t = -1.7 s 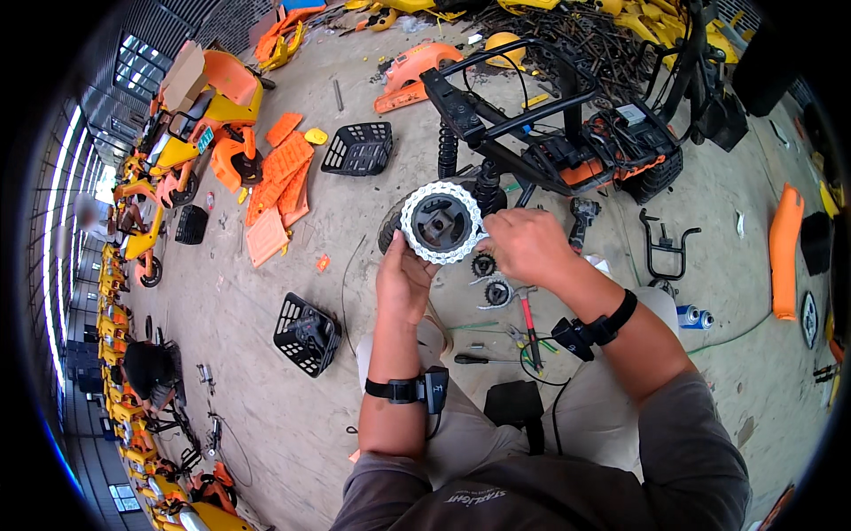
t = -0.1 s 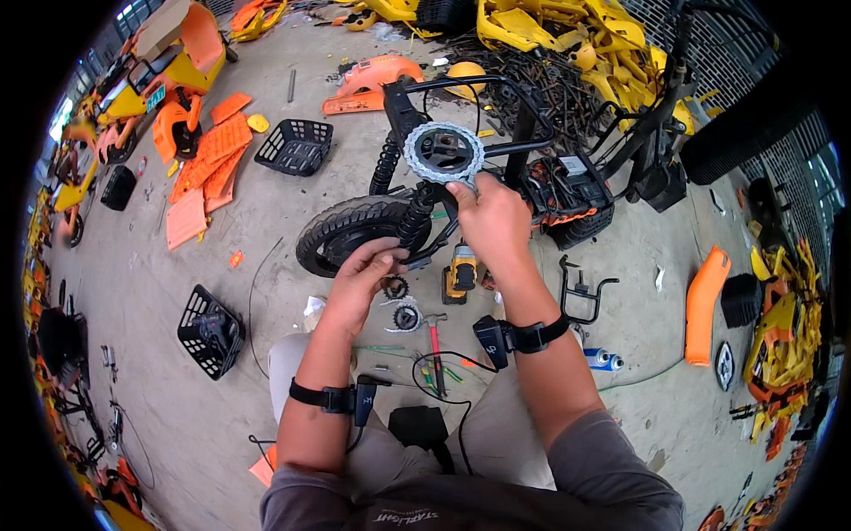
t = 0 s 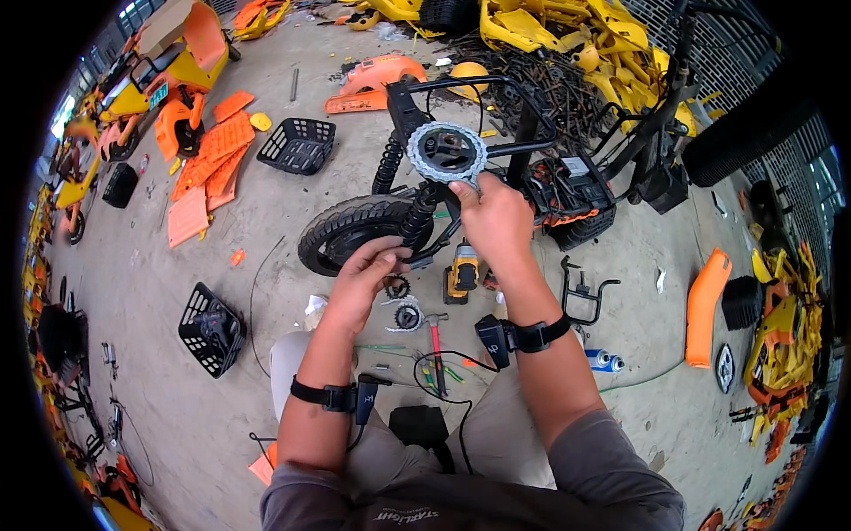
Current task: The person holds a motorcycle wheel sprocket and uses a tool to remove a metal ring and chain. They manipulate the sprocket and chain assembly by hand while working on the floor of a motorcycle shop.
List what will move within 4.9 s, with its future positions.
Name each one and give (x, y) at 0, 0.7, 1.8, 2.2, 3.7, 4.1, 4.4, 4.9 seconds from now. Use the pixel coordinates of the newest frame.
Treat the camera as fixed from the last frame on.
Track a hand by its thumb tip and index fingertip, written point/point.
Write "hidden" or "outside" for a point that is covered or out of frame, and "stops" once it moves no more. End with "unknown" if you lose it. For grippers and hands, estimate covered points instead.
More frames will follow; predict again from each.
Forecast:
left hand: (390, 254)/(397, 241) (406, 251)/(412, 239) (409, 255)/(417, 245) (405, 256)/(412, 247) (409, 266)/(413, 256) (408, 269)/(411, 258) (409, 272)/(411, 259) (408, 277)/(410, 264)

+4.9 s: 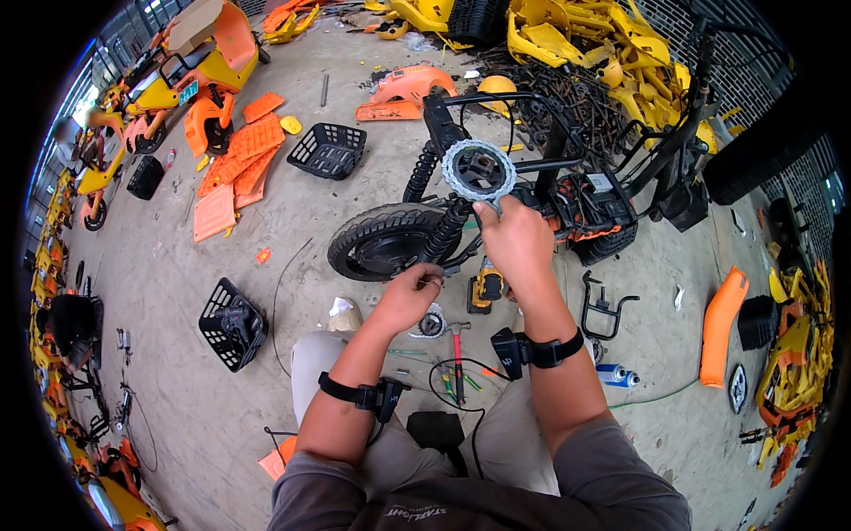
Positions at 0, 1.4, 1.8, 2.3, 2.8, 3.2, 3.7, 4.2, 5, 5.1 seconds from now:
black sprocket wrapped in silver chain: (479, 170) (481, 169) (481, 170) (480, 169) (480, 163) (481, 172) (435, 203) (374, 249) (385, 224) (381, 221)
left hand: (437, 284)/(440, 272) (444, 282)/(445, 272) (444, 282)/(444, 272) (448, 283)/(448, 272) (446, 284)/(446, 273) (448, 280)/(448, 270) (372, 225)/(403, 218) (327, 229)/(367, 206) (352, 211)/(373, 190) (349, 210)/(372, 190)
right hand: (482, 207)/(500, 220) (486, 204)/(507, 217) (489, 205)/(507, 218) (489, 202)/(508, 215) (491, 193)/(510, 205) (491, 207)/(509, 218) (468, 236)/(484, 225) (405, 278)/(421, 273) (415, 248)/(433, 241) (413, 247)/(428, 238)

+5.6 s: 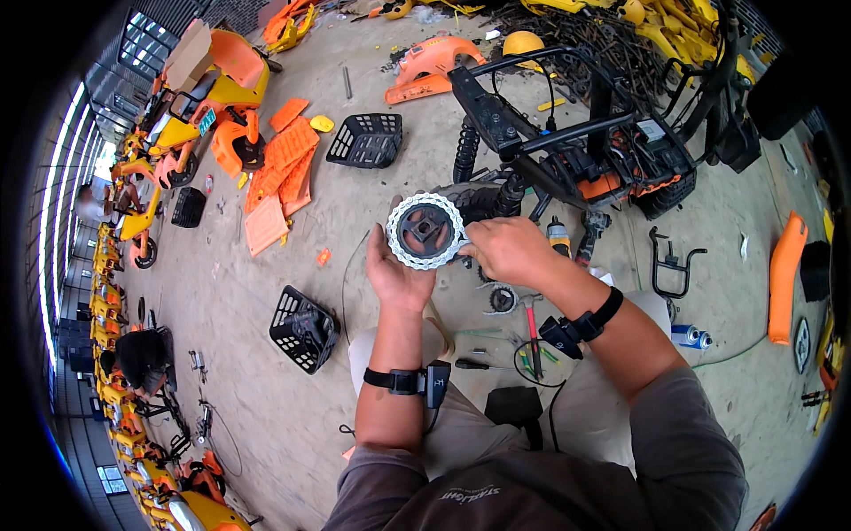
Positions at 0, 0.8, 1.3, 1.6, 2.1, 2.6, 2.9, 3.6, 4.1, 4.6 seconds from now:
black sprocket wrapped in silver chain: (425, 231) (434, 247) (424, 242) (421, 227) (431, 224) (464, 263) (471, 269) (467, 252) (466, 234) (461, 235)
left hand: (379, 225)/(403, 195) (418, 262)/(409, 214) (430, 252)/(404, 213) (425, 232)/(397, 202) (468, 233)/(400, 199) (488, 286)/(439, 230) (484, 293)/(445, 234) (489, 275)/(434, 218) (490, 259)/(433, 202) (487, 260)/(429, 207)
right hand: (465, 249)/(482, 241) (467, 271)/(485, 278) (454, 271)/(470, 278) (450, 252)/(464, 267) (474, 207)/(466, 227) (476, 228)/(458, 248) (474, 240)/(456, 256) (487, 212)/(466, 231) (482, 190)/(459, 211) (482, 210)/(466, 217)

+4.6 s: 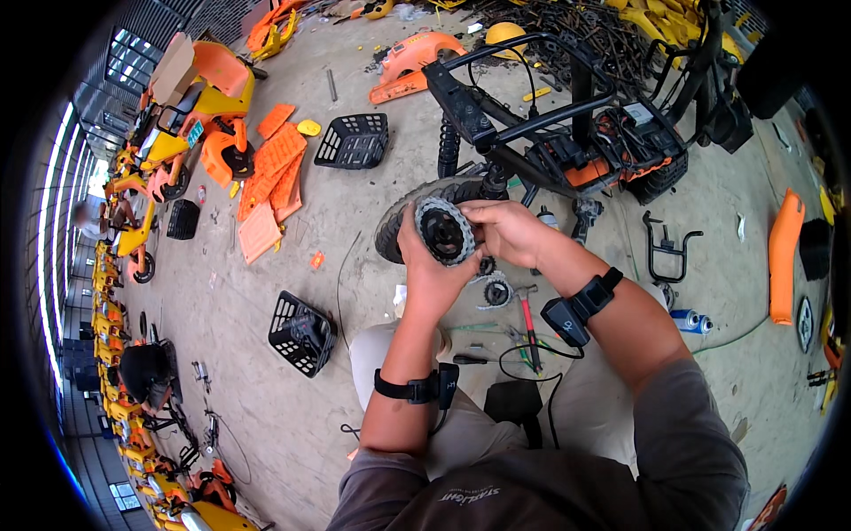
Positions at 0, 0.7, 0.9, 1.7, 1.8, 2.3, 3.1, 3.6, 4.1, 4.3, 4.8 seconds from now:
black sprocket wrapped in silver chain: (444, 231) (447, 243) (446, 238) (445, 205) (446, 205) (464, 222) (463, 218) (466, 197) (454, 228) (459, 247) (467, 255)
left hand: (473, 255)/(410, 205) (470, 270)/(410, 221) (466, 266)/(407, 220) (443, 236)/(401, 201) (443, 236)/(400, 200) (455, 257)/(422, 216) (435, 237)/(427, 225) (429, 218)/(437, 223) (422, 234)/(438, 243) (426, 246)/(438, 258) (434, 246)/(445, 256)
right hand: (463, 205)/(448, 213) (468, 217)/(455, 226) (472, 211)/(461, 218) (471, 186)/(459, 195) (472, 185)/(460, 194) (489, 198)/(475, 203) (488, 196)/(475, 201) (494, 181)/(479, 183) (477, 209)/(468, 214) (469, 227)/(465, 232) (472, 242)/(470, 244)

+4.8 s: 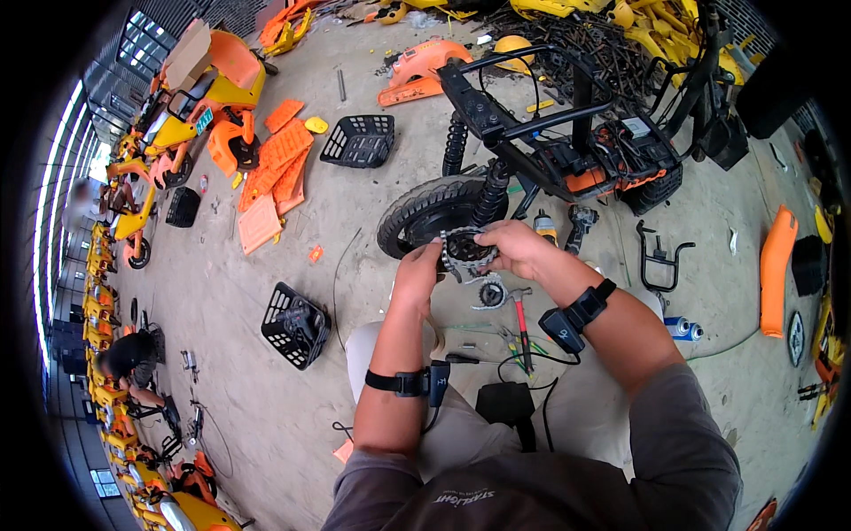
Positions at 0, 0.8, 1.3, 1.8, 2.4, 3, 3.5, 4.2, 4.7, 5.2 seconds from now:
black sprocket wrapped in silver chain: (468, 247) (464, 216) (460, 208) (462, 216) (451, 236) (446, 214) (445, 218) (445, 215) (443, 213) (452, 230)
left hand: (437, 236)/(446, 247) (453, 230)/(446, 223) (467, 241)/(458, 224) (434, 231)/(436, 233) (425, 236)/(434, 237) (424, 221)/(422, 213) (422, 224)/(420, 215) (421, 222)/(417, 214) (420, 224)/(417, 214) (428, 229)/(431, 222)
right hand: (474, 235)/(471, 238) (474, 211)/(471, 206) (472, 209)/(472, 201) (474, 218)/(472, 205) (477, 222)/(473, 226) (472, 213)/(466, 200) (471, 217)/(466, 208) (471, 211)/(466, 205) (472, 211)/(464, 203) (472, 215)/(468, 218)

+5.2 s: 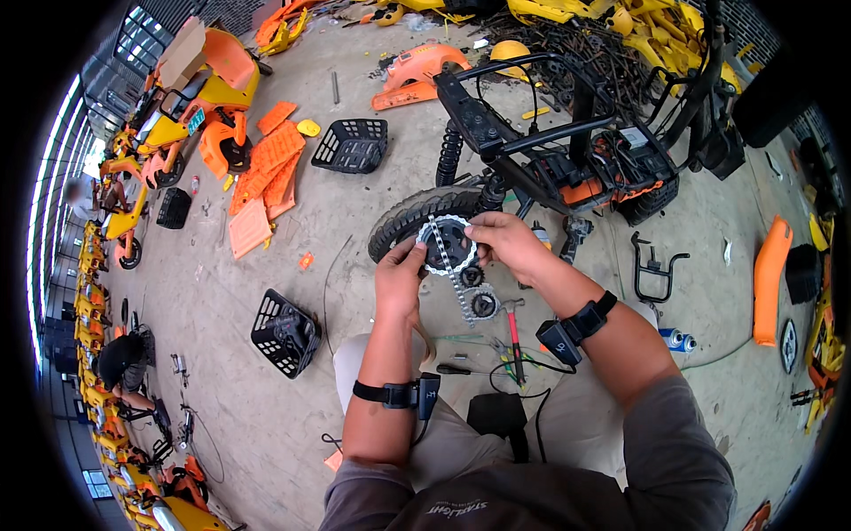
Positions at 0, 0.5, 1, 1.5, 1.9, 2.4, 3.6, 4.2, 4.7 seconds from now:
black sprocket wrapped in silver chain: (445, 244) (444, 240) (445, 227) (451, 245) (458, 241) (449, 230) (450, 227) (460, 229) (456, 222)
left hand: (421, 243)/(425, 236) (417, 241)/(416, 229) (419, 239)/(416, 222) (423, 244)/(425, 233) (439, 242)/(438, 234) (428, 233)/(428, 227) (430, 235)/(430, 229) (458, 236)/(460, 244) (452, 231)/(457, 236)
right hand: (466, 229)/(463, 232) (467, 230)/(462, 227) (472, 223)/(465, 213) (472, 232)/(468, 225) (453, 239)/(471, 232) (468, 243)/(483, 237) (462, 231)/(455, 209) (479, 228)/(469, 213) (472, 224)/(472, 208)

